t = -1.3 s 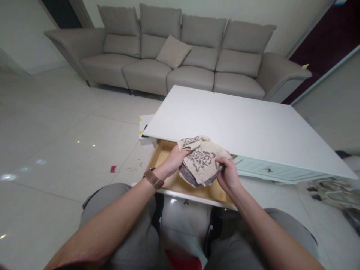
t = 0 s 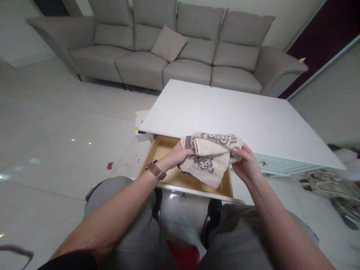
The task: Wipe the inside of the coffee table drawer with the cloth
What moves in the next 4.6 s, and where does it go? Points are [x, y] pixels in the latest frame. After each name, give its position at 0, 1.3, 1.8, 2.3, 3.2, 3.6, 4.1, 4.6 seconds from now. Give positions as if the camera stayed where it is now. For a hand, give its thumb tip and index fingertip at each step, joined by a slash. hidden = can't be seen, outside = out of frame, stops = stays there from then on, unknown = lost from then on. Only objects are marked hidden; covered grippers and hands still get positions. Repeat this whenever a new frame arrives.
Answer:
beige and brown patterned cloth: [209, 157] [200, 148] [218, 131] [220, 128] [220, 127] [208, 129] [197, 153] [203, 159]
left hand: [202, 151]/[201, 140] [198, 141]/[200, 135] [195, 146]/[198, 143] [194, 158]/[198, 156] [195, 158]/[197, 157] [181, 145]/[185, 139] [187, 151]/[188, 148] [190, 150]/[193, 142]
right hand: [231, 149]/[230, 140] [196, 163]/[201, 148] [227, 131]/[226, 125] [228, 137]/[229, 138] [209, 134]/[213, 126] [217, 135]/[210, 126] [212, 158]/[201, 148] [216, 154]/[207, 143]

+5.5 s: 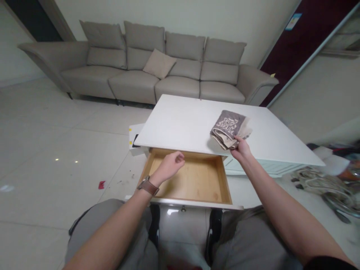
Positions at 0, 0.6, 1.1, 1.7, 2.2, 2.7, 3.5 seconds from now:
beige and brown patterned cloth: [229, 129] [223, 139] [222, 137] stops
wooden drawer with white front: [186, 179] [184, 178] [186, 173] [186, 167] [186, 164] [188, 159] [188, 158]
left hand: [184, 162]/[185, 159] [174, 206]/[180, 202] [176, 193]/[180, 192] [177, 176]/[181, 174] [169, 166]/[178, 144] [174, 155]/[179, 144] [181, 152]/[185, 144]
right hand: [230, 137]/[229, 136] [218, 147]/[220, 152] [214, 148]/[215, 147] [209, 173]/[202, 160] [206, 170]/[200, 149] [206, 157]/[199, 146] [197, 159]/[193, 153]

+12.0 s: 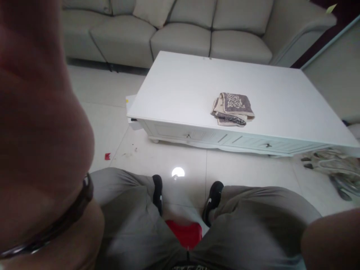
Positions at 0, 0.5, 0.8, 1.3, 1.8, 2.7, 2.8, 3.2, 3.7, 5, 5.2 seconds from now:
wooden drawer with white front: [188, 135] [188, 135] [188, 135] [188, 135] [184, 136] [190, 144] [190, 144] [190, 148] [191, 150] [182, 162] [178, 163]

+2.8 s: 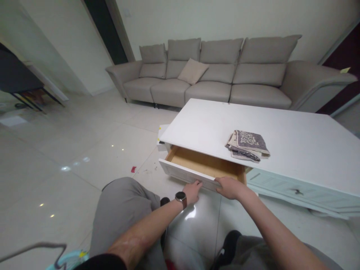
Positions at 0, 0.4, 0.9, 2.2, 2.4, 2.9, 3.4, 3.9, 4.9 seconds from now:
beige and brown patterned cloth: [247, 145] [247, 145] [247, 145] [247, 145] [247, 145] [247, 142] [241, 150] [218, 178] [181, 160]
wooden drawer with white front: [203, 169] [203, 172] [204, 173] [196, 183] [193, 181] [190, 178] [191, 179] [190, 178] [194, 179]
left hand: [197, 196]/[202, 187] [197, 205]/[201, 191] [198, 208]/[201, 195] [194, 229]/[196, 221] [191, 204]/[197, 196] [191, 206]/[196, 206] [193, 207]/[199, 203] [194, 206]/[200, 202] [195, 211]/[204, 207]
right hand: [217, 189]/[215, 184] [215, 194]/[218, 190] [217, 195]/[216, 191] [216, 208]/[214, 210] [220, 190]/[218, 187] [229, 149]/[240, 139] [238, 159]/[235, 150] [216, 187]/[216, 174] [181, 162]/[177, 158]

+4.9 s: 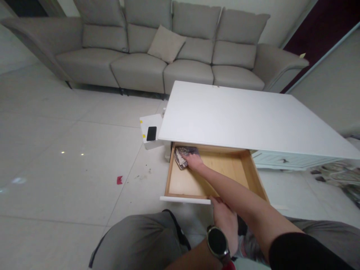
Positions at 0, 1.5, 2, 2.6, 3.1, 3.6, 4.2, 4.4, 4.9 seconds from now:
beige and brown patterned cloth: [186, 157] [197, 157] [175, 162] [175, 173] [180, 185] [209, 165] [183, 163] [185, 160] [190, 170]
right hand: [188, 159]/[181, 155] [201, 156]/[201, 149] [180, 166]/[170, 156] [179, 172]/[168, 164] [189, 185]/[171, 177] [211, 173]/[199, 162] [181, 168]/[175, 154] [184, 170]/[180, 154] unknown

